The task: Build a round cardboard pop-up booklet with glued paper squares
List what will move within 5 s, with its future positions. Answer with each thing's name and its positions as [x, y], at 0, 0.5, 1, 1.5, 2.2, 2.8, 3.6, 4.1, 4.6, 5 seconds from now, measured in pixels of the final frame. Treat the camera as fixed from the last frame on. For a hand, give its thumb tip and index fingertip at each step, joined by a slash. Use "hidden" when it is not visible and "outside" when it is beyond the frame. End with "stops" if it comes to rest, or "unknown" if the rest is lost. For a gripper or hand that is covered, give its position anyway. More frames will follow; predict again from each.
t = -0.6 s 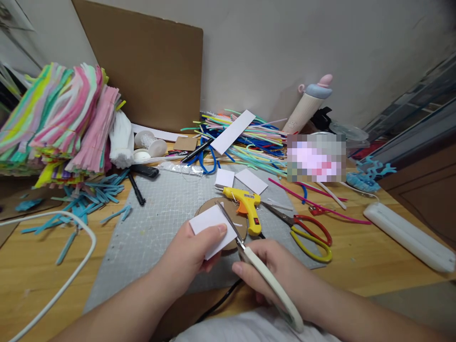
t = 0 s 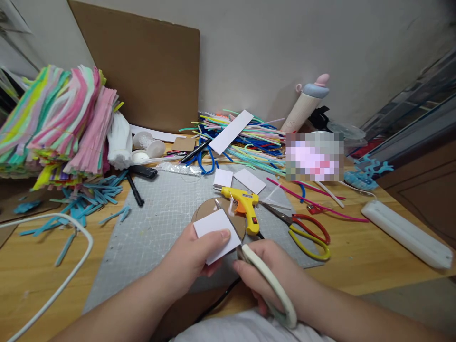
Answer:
folded white paper square stack: [217, 236] [212, 224] [219, 226] [216, 224] [195, 205] [201, 210] [201, 209] [215, 215] [232, 211] [234, 218]
white-handled scissors: [249, 256] [276, 200] [272, 181] stops
yellow hot glue gun: [244, 203] [244, 203] [244, 203] [244, 203] [243, 201] [243, 199] [260, 187] stops
round brown cardboard disc: [220, 221] [220, 221] [220, 221] [220, 221] [220, 221] [220, 221] [220, 221] [220, 221] [219, 229] [220, 232]
left hand: [233, 231]/[225, 243] [230, 229]/[228, 229] [233, 234]/[223, 224] [235, 235]/[222, 229] [201, 200]/[193, 195] [207, 208]/[197, 199] [205, 209]/[196, 198] [218, 213]/[206, 198] [227, 259]/[215, 208] [225, 228]/[217, 193]
right hand: [229, 269]/[238, 282] [262, 201]/[257, 213] [272, 183]/[274, 180] [230, 224]/[236, 233] [223, 202]/[225, 208] [247, 233]/[243, 223] [214, 281]/[199, 280] [222, 233]/[220, 193] [228, 227]/[232, 206] [228, 245]/[231, 207]

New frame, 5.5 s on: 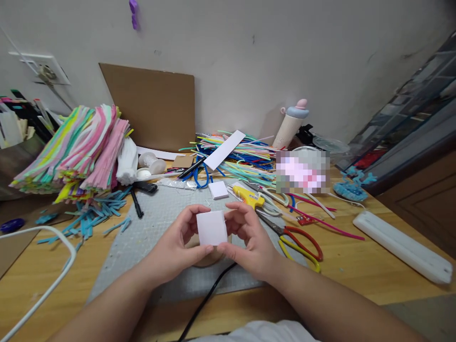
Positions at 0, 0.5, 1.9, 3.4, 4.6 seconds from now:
folded white paper square stack: [212, 229] [206, 233] [196, 220] [206, 229] [208, 230]
left hand: [217, 245]/[210, 213] [214, 238]/[210, 235] [200, 213]/[192, 210] [208, 268]/[206, 209] [207, 270]/[203, 204]
right hand: [217, 248]/[226, 208] [222, 238]/[219, 233] [230, 216]/[229, 224] [252, 191]/[253, 211] [220, 241]/[210, 226]

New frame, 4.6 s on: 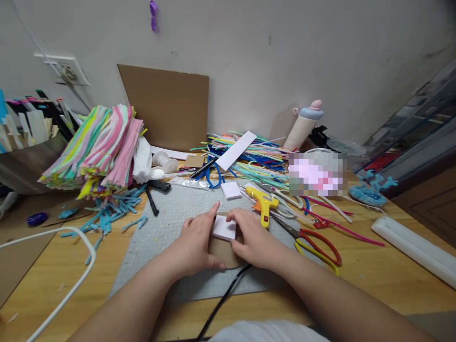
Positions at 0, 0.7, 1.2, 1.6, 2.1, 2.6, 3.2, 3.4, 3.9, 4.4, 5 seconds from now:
yellow hot glue gun: [263, 202] [263, 202] [260, 200] [260, 201] [305, 171] [265, 198] [259, 205] [259, 205] [259, 206] [264, 204] [266, 203]
left hand: [224, 269]/[219, 203] [220, 245]/[213, 200] [223, 240]/[219, 206] [229, 272]/[220, 206] [223, 242]/[215, 200] [226, 237]/[235, 233] [220, 264]/[239, 237] [220, 265]/[236, 237] [220, 249]/[235, 228] [222, 238]/[231, 220] [228, 239]/[234, 220]
right hand: [236, 240]/[226, 225] [236, 233]/[229, 213] [260, 208]/[265, 208] [264, 208]/[268, 204] [283, 186]/[289, 184] [257, 209]/[253, 210] [251, 215]/[246, 213] [251, 215]/[247, 213] [252, 215]/[248, 213] [256, 212]/[254, 211] [257, 211]/[255, 210]

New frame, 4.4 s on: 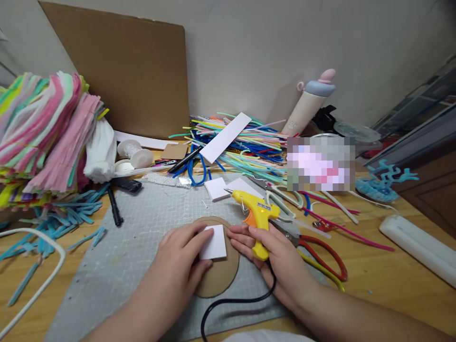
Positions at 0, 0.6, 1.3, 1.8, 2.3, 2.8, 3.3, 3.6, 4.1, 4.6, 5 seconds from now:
folded white paper square stack: [212, 242] [216, 243] [217, 243] [221, 248] [213, 248] [214, 249] [214, 249] [213, 250] [213, 253] [215, 259] [216, 255]
yellow hot glue gun: [257, 212] [260, 211] [259, 210] [259, 211] [257, 211] [256, 211] [257, 212] [334, 196] [337, 205] [348, 197] [310, 201]
left hand: [203, 256]/[214, 232] [210, 257]/[218, 233] [210, 258]/[221, 237] [213, 263]/[224, 241] [203, 263]/[217, 242] [205, 263]/[216, 244] [201, 266]/[217, 245] [180, 261]/[214, 245] [197, 234]/[210, 243] [215, 252]/[212, 257] [218, 272]/[216, 259]
right hand: [246, 225]/[244, 221] [248, 224]/[245, 219] [247, 224]/[245, 219] [248, 224]/[245, 219] [247, 226]/[244, 220] [246, 228]/[244, 221] [249, 227]/[246, 220] [300, 214]/[295, 217] [306, 211]/[307, 219] [310, 207]/[315, 203] [304, 201]/[287, 203]

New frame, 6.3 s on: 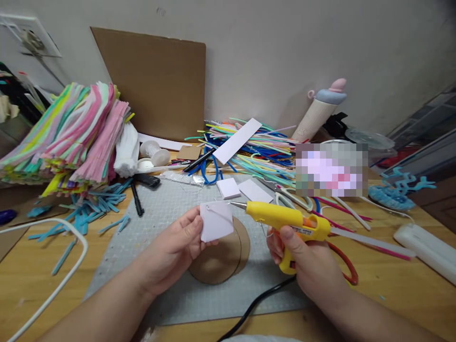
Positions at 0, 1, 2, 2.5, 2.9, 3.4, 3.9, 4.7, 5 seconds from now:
folded white paper square stack: [217, 220] [215, 221] [209, 210] [209, 211] [209, 212] [206, 212] [205, 216] [226, 244] [227, 242]
yellow hot glue gun: [289, 222] [274, 236] [282, 235] [275, 231] [278, 222] [271, 203] [273, 200] stops
left hand: [207, 216]/[223, 210] [209, 223]/[217, 202] [203, 214]/[207, 193] [202, 215]/[209, 194] [202, 215]/[209, 194] [202, 214]/[206, 196] [206, 214]/[208, 201] [229, 260]/[239, 237] [230, 256]/[240, 236]
right hand: [278, 226]/[272, 241] [265, 244]/[261, 252] [269, 238]/[261, 237] [266, 235]/[271, 254] [265, 225]/[275, 247] [274, 210]/[266, 206] [285, 203]/[273, 195] [260, 248]/[254, 236] [258, 248]/[255, 235]

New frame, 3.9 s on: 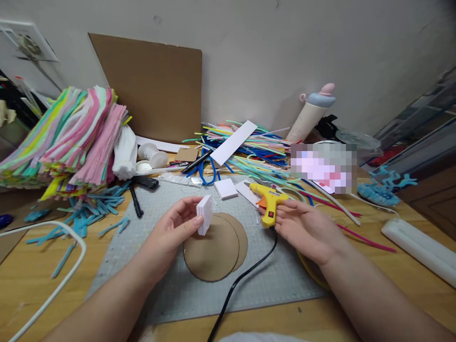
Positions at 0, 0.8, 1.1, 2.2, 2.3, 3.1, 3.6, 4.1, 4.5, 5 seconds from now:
folded white paper square stack: [204, 215] [223, 242] [224, 241] [223, 240] [223, 239] [223, 240] [223, 241] [228, 241] [224, 242] [224, 242]
left hand: [206, 213]/[207, 201] [228, 256]/[238, 235] [229, 253]/[239, 234] [229, 251]/[237, 234] [228, 250]/[237, 233] [229, 251]/[237, 235] [229, 252]/[236, 235] [206, 219]/[210, 210] [199, 227]/[206, 226] [190, 220]/[198, 217]
right hand: [281, 201]/[270, 194] [258, 245]/[252, 234] [256, 245]/[253, 233] [257, 243]/[253, 232] [257, 243]/[253, 232] [256, 243]/[252, 231] [255, 242]/[252, 230] [242, 261]/[224, 239] [231, 283]/[213, 247] [233, 278]/[212, 246]

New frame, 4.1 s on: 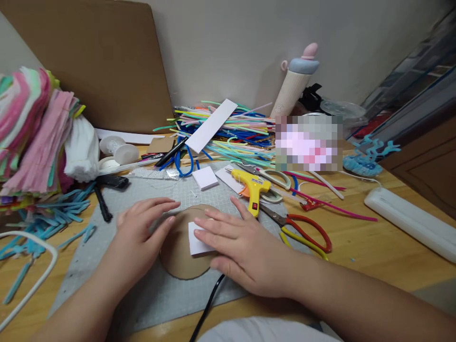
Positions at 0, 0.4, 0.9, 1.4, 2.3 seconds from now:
left hand: [176, 218]/[182, 207] [173, 227]/[182, 224] [161, 221]/[172, 216] [159, 213]/[169, 206] [183, 286]/[186, 212]
right hand: [214, 261]/[195, 239] [204, 285]/[185, 248] [209, 277]/[185, 247] [204, 289]/[184, 250] [244, 199]/[247, 193]

